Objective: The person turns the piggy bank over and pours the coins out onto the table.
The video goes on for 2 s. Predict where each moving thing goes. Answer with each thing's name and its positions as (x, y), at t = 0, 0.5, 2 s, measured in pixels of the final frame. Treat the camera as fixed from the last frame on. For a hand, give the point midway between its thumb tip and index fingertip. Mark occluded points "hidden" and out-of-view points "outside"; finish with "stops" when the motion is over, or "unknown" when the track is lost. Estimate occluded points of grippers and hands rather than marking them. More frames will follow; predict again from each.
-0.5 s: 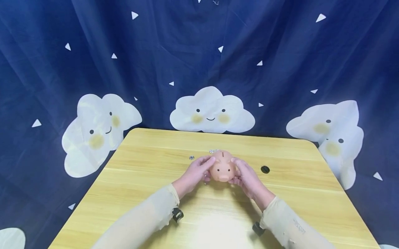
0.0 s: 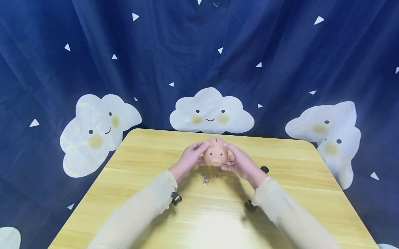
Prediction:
pink piggy bank: (216, 152) (203, 150) (203, 156)
left hand: (205, 143) (195, 141) (194, 150)
right hand: (223, 145) (209, 143) (211, 151)

